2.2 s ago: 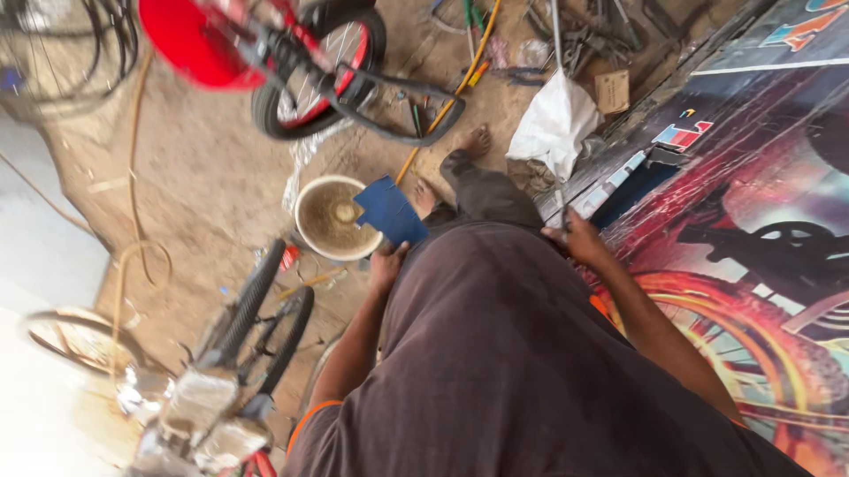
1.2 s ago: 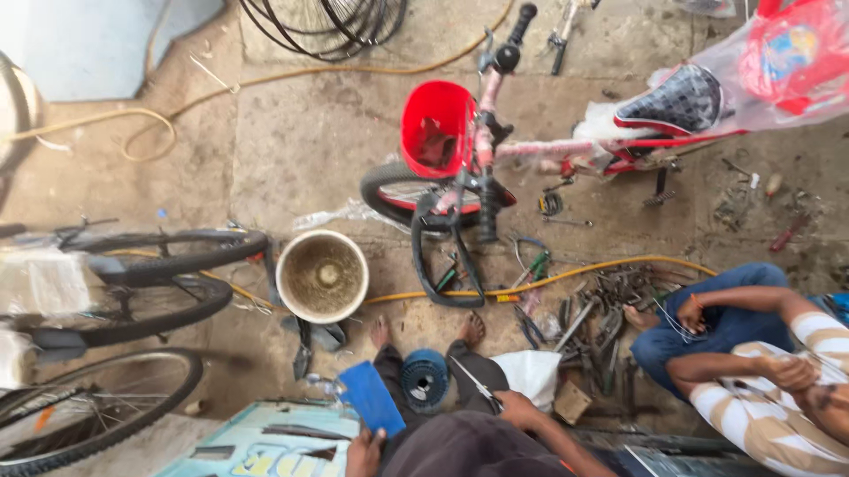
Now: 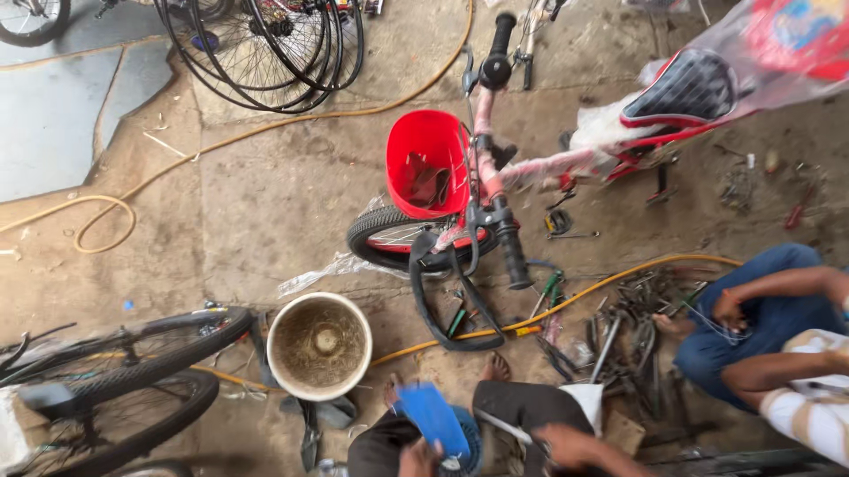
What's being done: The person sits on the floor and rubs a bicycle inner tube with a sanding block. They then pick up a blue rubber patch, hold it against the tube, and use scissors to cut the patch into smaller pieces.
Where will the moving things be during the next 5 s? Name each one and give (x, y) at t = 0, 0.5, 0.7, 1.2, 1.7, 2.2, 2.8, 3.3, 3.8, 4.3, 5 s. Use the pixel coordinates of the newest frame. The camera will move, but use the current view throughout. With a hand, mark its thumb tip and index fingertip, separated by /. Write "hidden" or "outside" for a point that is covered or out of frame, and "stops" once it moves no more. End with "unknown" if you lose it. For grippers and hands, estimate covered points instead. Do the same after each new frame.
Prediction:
blue rubber patch sheet: (432, 417) (397, 328) (395, 302) (430, 332) (395, 328) (420, 338) (424, 347) (426, 343) (425, 346) (425, 347) (401, 335)
large metal scissors: (511, 429) (436, 320) (428, 317) (463, 332) (463, 335) (438, 362) (440, 367) (441, 366) (441, 366) (441, 366) (419, 353)
left hand: (433, 420)/(429, 436) (413, 340)/(413, 338) (410, 315)/(412, 319) (445, 354)/(443, 350) (403, 333)/(398, 325) (413, 339)/(411, 333) (420, 347)/(418, 341) (421, 344)/(418, 336) (421, 347)/(419, 337) (421, 349)/(418, 337) (406, 343)/(402, 328)
right hand: (529, 468)/(517, 430) (445, 343)/(439, 327) (434, 336)/(429, 320) (453, 356)/(456, 324) (452, 363)/(462, 328) (443, 389)/(438, 355) (443, 393)/(440, 357) (441, 393)/(441, 356) (441, 395)/(443, 360) (439, 395)/(442, 361) (423, 384)/(424, 352)

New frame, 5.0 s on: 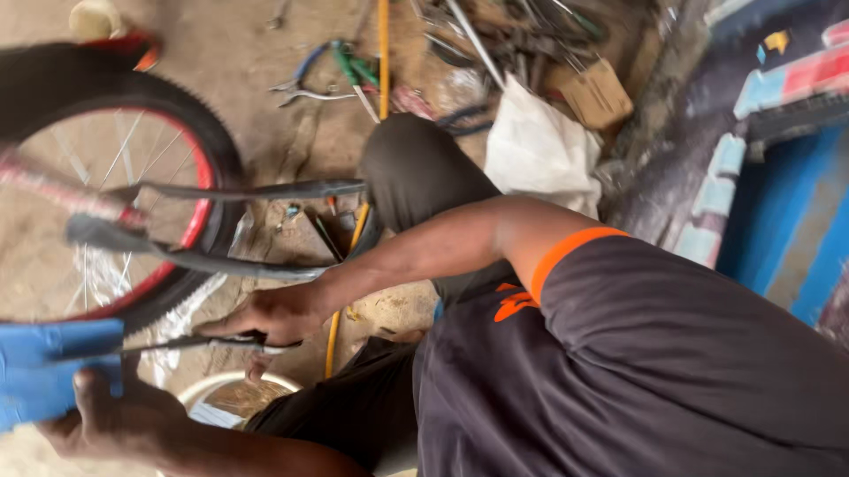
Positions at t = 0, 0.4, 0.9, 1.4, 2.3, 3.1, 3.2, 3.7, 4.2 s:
blue rubber patch sheet: (56, 371) (57, 371) hidden hidden (190, 315) (154, 320) (152, 323) (125, 341) (151, 305)
large metal scissors: (179, 343) (185, 351) (264, 328) (233, 288) (257, 329) (238, 333) (233, 337) (229, 360) (216, 332)
left hand: (93, 367)/(49, 357) (112, 371)/(76, 363) unknown
right hand: (258, 370)/(202, 329) (267, 367)/(210, 342) (290, 363)/(248, 316) (242, 331)/(230, 287) (281, 375)/(251, 328) (270, 376)/(241, 322) (270, 376)/(239, 329) (273, 357)/(250, 347) (265, 348)/(228, 323)

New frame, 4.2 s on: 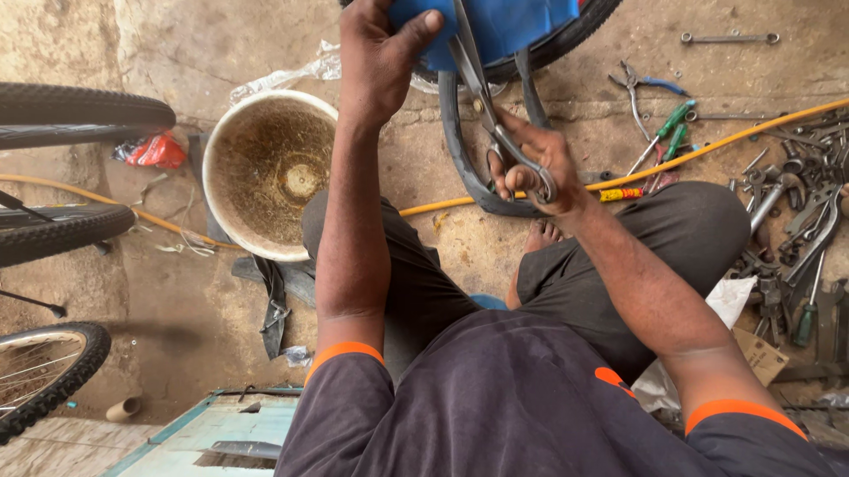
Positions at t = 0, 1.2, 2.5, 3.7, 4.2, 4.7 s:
blue rubber patch sheet: (497, 24) outside (524, 20) (475, 118) stops
large metal scissors: (487, 113) (476, 90) (485, 101) (592, 91) (518, 116) (499, 137)
left hand: (436, 18)/(428, 3) (454, 18)/outside (473, 37)/outside (459, 43)/(449, 16) (453, 32)/(452, 30) (458, 36)/(456, 35)
right hand: (512, 183)/(484, 113) (479, 168)/(482, 93) (464, 174)/(490, 85) (601, 117)/(583, 136) (513, 168)/(517, 104) (493, 200)/(500, 118)

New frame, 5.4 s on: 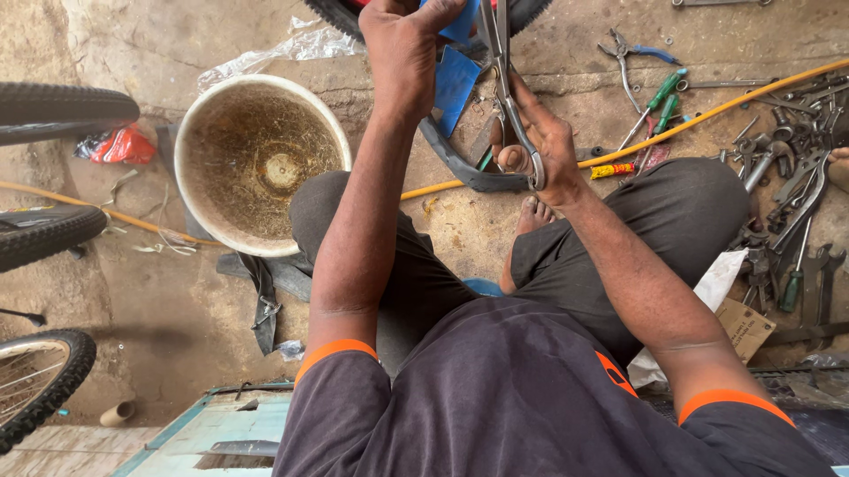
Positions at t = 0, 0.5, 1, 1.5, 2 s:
large metal scissors: (504, 90) (500, 67) (503, 87) (496, 88) (466, 41)
small blue rubber patch piece: (455, 19) outside (440, 8) (456, 17) outside
left hand: outside outside (459, 5)/outside (477, 11)/outside outside
right hand: (506, 160)/(505, 71) (507, 147)/(501, 54) (510, 163)/(507, 67) (499, 160)/(499, 61) (450, 147)/(469, 44)

